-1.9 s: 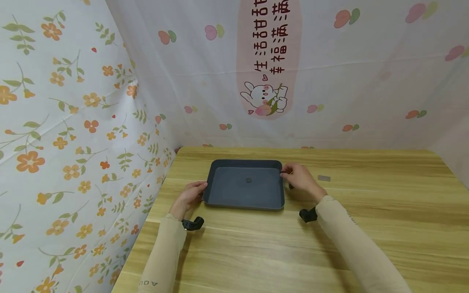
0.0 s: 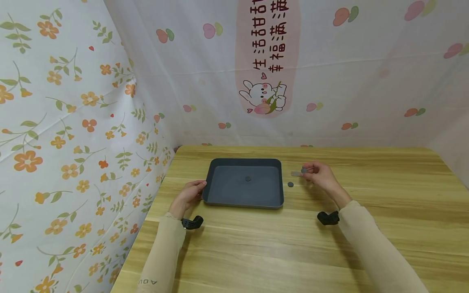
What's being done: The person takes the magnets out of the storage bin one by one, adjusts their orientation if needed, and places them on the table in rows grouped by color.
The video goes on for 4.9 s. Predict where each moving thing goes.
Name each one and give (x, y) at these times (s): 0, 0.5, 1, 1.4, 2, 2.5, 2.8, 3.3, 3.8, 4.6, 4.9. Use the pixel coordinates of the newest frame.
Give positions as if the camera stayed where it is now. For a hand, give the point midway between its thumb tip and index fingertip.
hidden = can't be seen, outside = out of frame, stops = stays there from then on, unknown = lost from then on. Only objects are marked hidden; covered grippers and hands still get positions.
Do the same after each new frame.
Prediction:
round gray magnet: (304, 171) (304, 176) (303, 179) (303, 182) (303, 183) stops
right hand: (306, 172) (306, 179) (305, 182) (305, 183) (305, 184) (304, 185) (305, 186) (305, 186) (306, 186) (295, 176) (278, 171)

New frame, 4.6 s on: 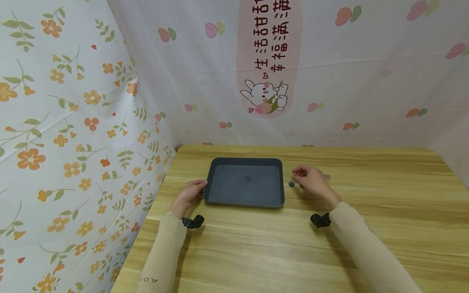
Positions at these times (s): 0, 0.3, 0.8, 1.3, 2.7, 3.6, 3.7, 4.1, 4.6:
right hand: (296, 175) (279, 170) (256, 173) (252, 176) (250, 182) (251, 185) stops

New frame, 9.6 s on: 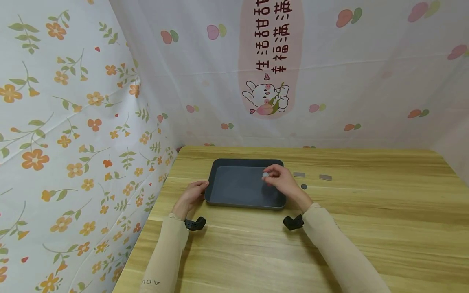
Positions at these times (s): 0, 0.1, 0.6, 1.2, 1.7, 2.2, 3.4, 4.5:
round gray magnet: (265, 175) (266, 174) (270, 172) (276, 171) (287, 172) (299, 173) (322, 181) (325, 187)
right hand: (266, 175) (267, 174) (271, 174) (277, 172) (287, 172) (300, 173) (323, 181) (326, 188)

